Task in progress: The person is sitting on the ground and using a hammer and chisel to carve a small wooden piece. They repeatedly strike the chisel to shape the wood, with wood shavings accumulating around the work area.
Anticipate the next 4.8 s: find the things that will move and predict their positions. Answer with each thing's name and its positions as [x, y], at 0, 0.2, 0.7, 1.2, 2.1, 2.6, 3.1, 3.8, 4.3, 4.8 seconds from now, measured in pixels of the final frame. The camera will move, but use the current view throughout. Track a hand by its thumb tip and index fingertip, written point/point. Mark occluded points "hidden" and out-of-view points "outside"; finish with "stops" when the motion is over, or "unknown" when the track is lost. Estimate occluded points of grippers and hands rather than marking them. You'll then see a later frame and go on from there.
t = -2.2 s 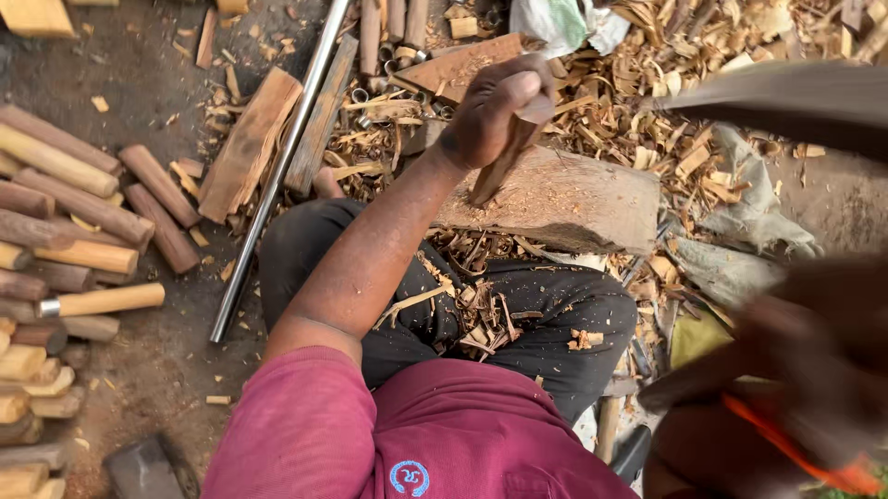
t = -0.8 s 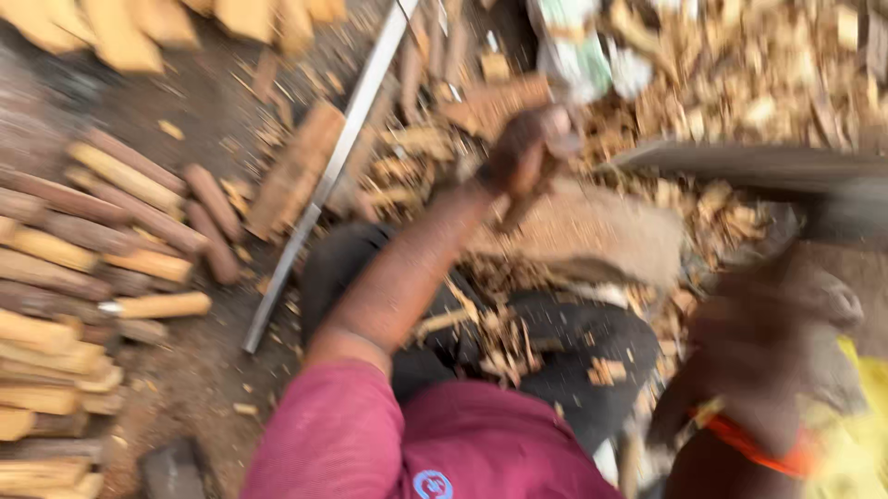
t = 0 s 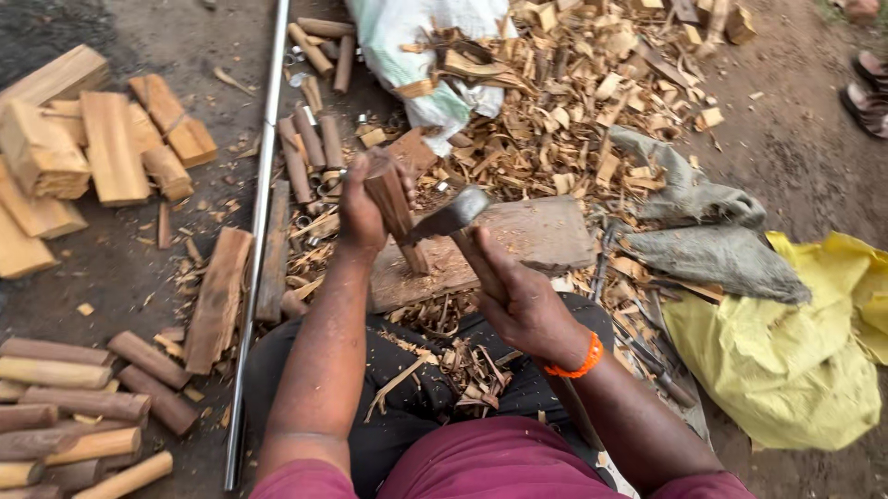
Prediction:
adze with steel head and wooden handle: [472, 249] [468, 246] [481, 245] [515, 245] [577, 242] [489, 268] [485, 263] [533, 247] [531, 229] [508, 237]
faceted brown wooden handle blank: [397, 218] [395, 216] [406, 217] [423, 229] [425, 218] [422, 217] [418, 217] [424, 229] stops
left hand: [359, 156]/[393, 165] [355, 156]/[391, 169] [368, 166]/[411, 170] [402, 178]/[433, 179] [402, 176]/[431, 163] unknown
right hand: [484, 298]/[491, 229] [472, 300]/[485, 223] [493, 301]/[495, 228] [516, 304]/[521, 232] [551, 327]/[556, 299] [509, 329]/[499, 264] [494, 314]/[488, 239] [538, 311]/[543, 285] [546, 314]/[559, 234] [538, 304]/[535, 241]

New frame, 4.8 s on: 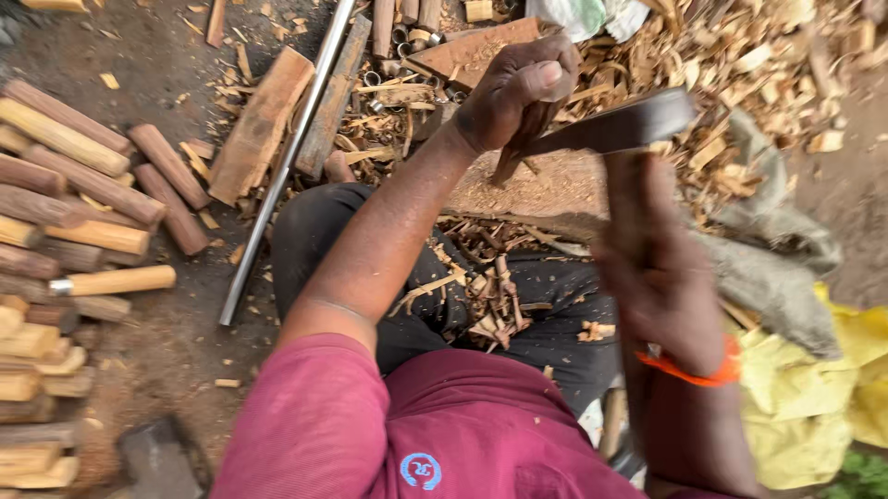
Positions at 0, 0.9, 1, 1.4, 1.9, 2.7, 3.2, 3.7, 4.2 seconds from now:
adze with steel head and wooden handle: [629, 177] [680, 193] [594, 189] [657, 194] [642, 202] [557, 235] [556, 210] [595, 175] [592, 195]
faceted brown wooden handle blank: [529, 125] [526, 124] [520, 111] [521, 122] [522, 120] [499, 99] [508, 119] [515, 120] [517, 123]
left hand: [553, 73]/[558, 89] [536, 58]/[555, 71] [537, 56]/[557, 67] [530, 59]/[547, 71] [522, 56]/[541, 70] [485, 4]/[526, 34] [517, 33]/[550, 64] [532, 51]/[555, 76] [528, 44]/[550, 70]
right hand: [622, 262]/[664, 193] [647, 271]/[684, 200] [616, 266]/[661, 185] [618, 265]/[639, 213] [593, 262]/[636, 207] [544, 270]/[575, 209] [550, 265]/[577, 193] [575, 242]/[615, 143] [604, 262]/[676, 187]

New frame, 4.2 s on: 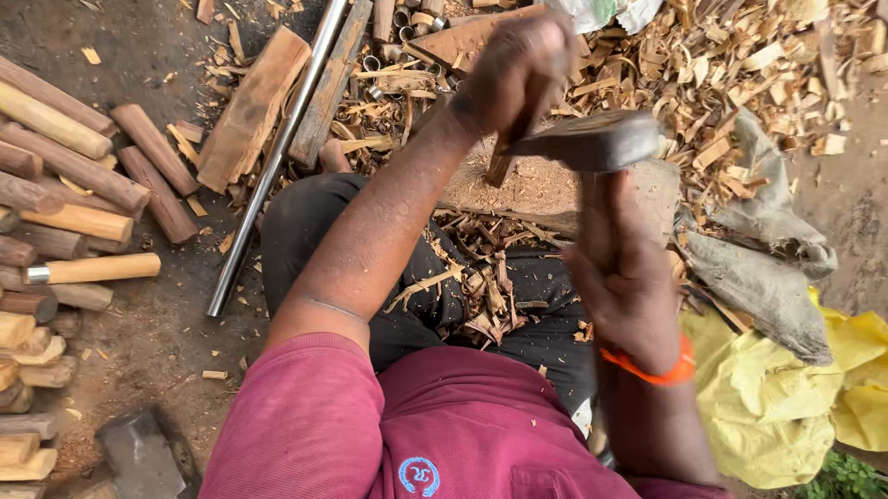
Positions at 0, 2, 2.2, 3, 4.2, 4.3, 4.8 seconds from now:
adze with steel head and wooden handle: [599, 197] [730, 230] [571, 213] [590, 224] [774, 226] [781, 232] [719, 248]
faceted brown wooden handle blank: [524, 118] [523, 109] [522, 111] [513, 104] [524, 124] [527, 122] [518, 117]
left hand: [542, 34]/[562, 63] [540, 52]/[554, 43] [538, 23]/[550, 23] [513, 8]/[550, 51] [545, 47]/[553, 75] [543, 49]/[559, 75] [533, 39]/[551, 47]
right hand: [608, 266]/[688, 194] [622, 287]/[715, 208] [560, 266]/[590, 193] [573, 271]/[614, 204] [654, 274]/[752, 204] [646, 298]/[757, 230] [622, 309]/[726, 242]

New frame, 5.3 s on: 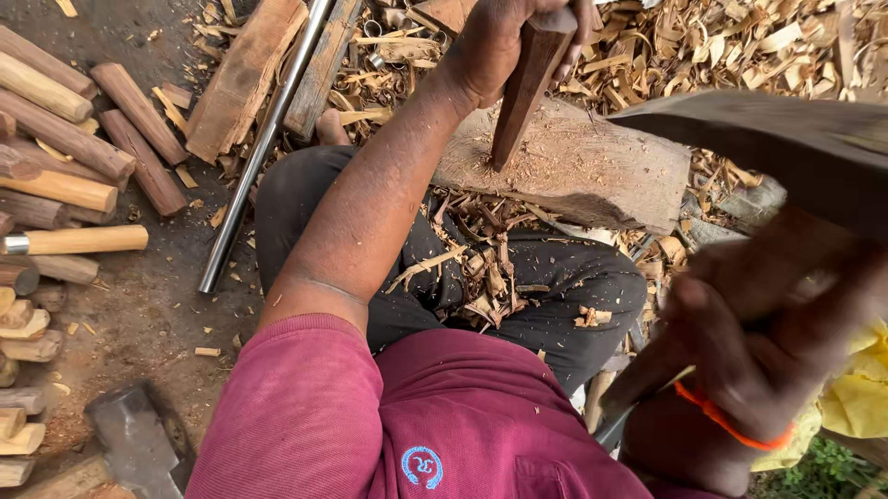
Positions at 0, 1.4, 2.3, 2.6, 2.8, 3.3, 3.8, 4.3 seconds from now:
adze with steel head and wooden handle: [798, 222] [593, 199] [651, 229] [648, 214] [625, 202] [626, 198] [633, 201] [645, 214]
faceted brown wooden handle blank: [529, 89] [511, 89] [527, 75] [495, 113] [445, 176] [472, 145] [498, 198] [524, 100]
left hand: outside/[577, 34] outside/[560, 25] outside [488, 84]/[464, 33] [414, 215]/[407, 148] [443, 190]/[429, 143] [457, 231]/[484, 195] [512, 148]/[521, 111]
right hand: [670, 295]/[777, 246] [583, 265]/[623, 185] [618, 247]/[696, 198] [610, 237]/[691, 188] [589, 230]/[653, 182] [589, 220]/[659, 172] [602, 222]/[664, 177] [607, 235]/[685, 189]

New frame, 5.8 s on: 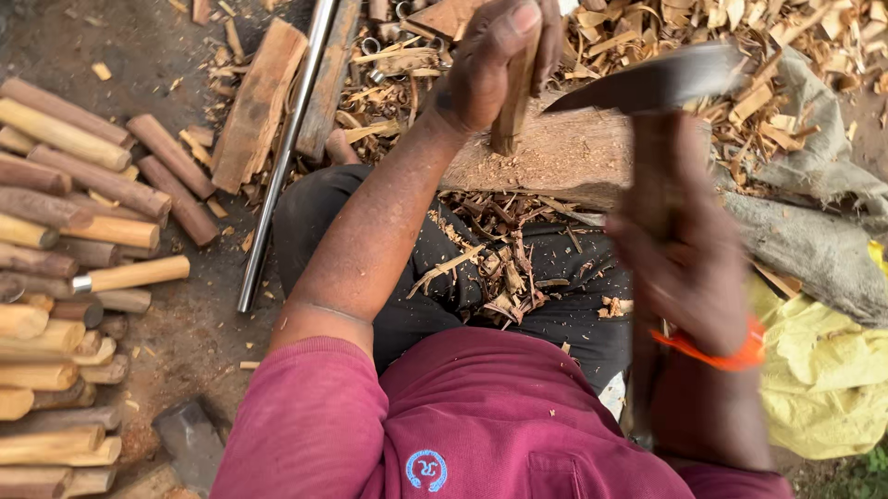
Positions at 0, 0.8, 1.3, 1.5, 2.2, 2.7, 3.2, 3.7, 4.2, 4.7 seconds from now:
adze with steel head and wooden handle: [658, 146] [807, 165] [844, 168] [558, 184] [663, 183] [671, 175] [583, 191] [844, 191] [790, 196] [785, 192]
faceted brown wooden handle blank: [518, 83] [518, 86] [520, 88] [513, 87] [507, 89] [500, 87] [500, 79] [507, 94] stops
left hand: [521, 20]/[543, 50] [524, 27]/[537, 64] [527, 39]/[541, 70] [518, 26]/[533, 66] [505, 21]/[529, 52] outside/[517, 45] outside/[520, 18] [512, 32]/[530, 70] [506, 19]/[530, 61] [508, 31]/[526, 71]
right hand: [622, 235]/[688, 139] [643, 232]/[691, 192] [693, 278]/[819, 192] [562, 228]/[574, 135] [610, 258]/[663, 174] [621, 248]/[664, 167] [568, 235]/[606, 157] [708, 283]/[819, 225] [679, 283]/[722, 224] [685, 274]/[795, 196]

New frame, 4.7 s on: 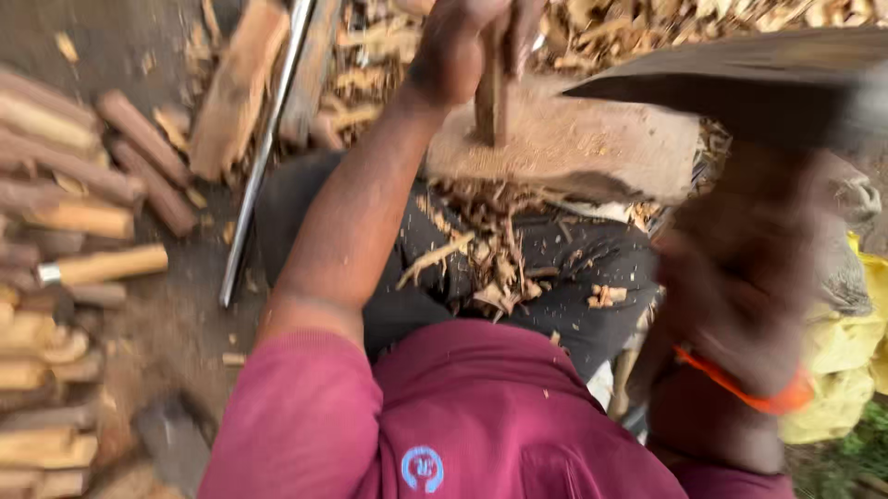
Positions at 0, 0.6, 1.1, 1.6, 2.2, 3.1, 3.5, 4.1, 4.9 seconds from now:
adze with steel head and wooden handle: [770, 166] [801, 183] [560, 190] [860, 140] [640, 121] [597, 151] [582, 156] [569, 169] [795, 197]
left hand: [492, 2]/[511, 49] outside/[497, 29] outside/[498, 4] outside/[533, 33] [536, 2]/[531, 31] outside/[520, 4] outside/[513, 23] outside/[523, 22] outside/[511, 11]
right hand: [671, 252]/[780, 171] [672, 249]/[816, 156] [547, 240]/[577, 166] [634, 240]/[717, 148] [599, 202]/[669, 83] [584, 226]/[620, 141] [572, 228]/[602, 140] [582, 236]/[590, 166] [685, 280]/[837, 203]

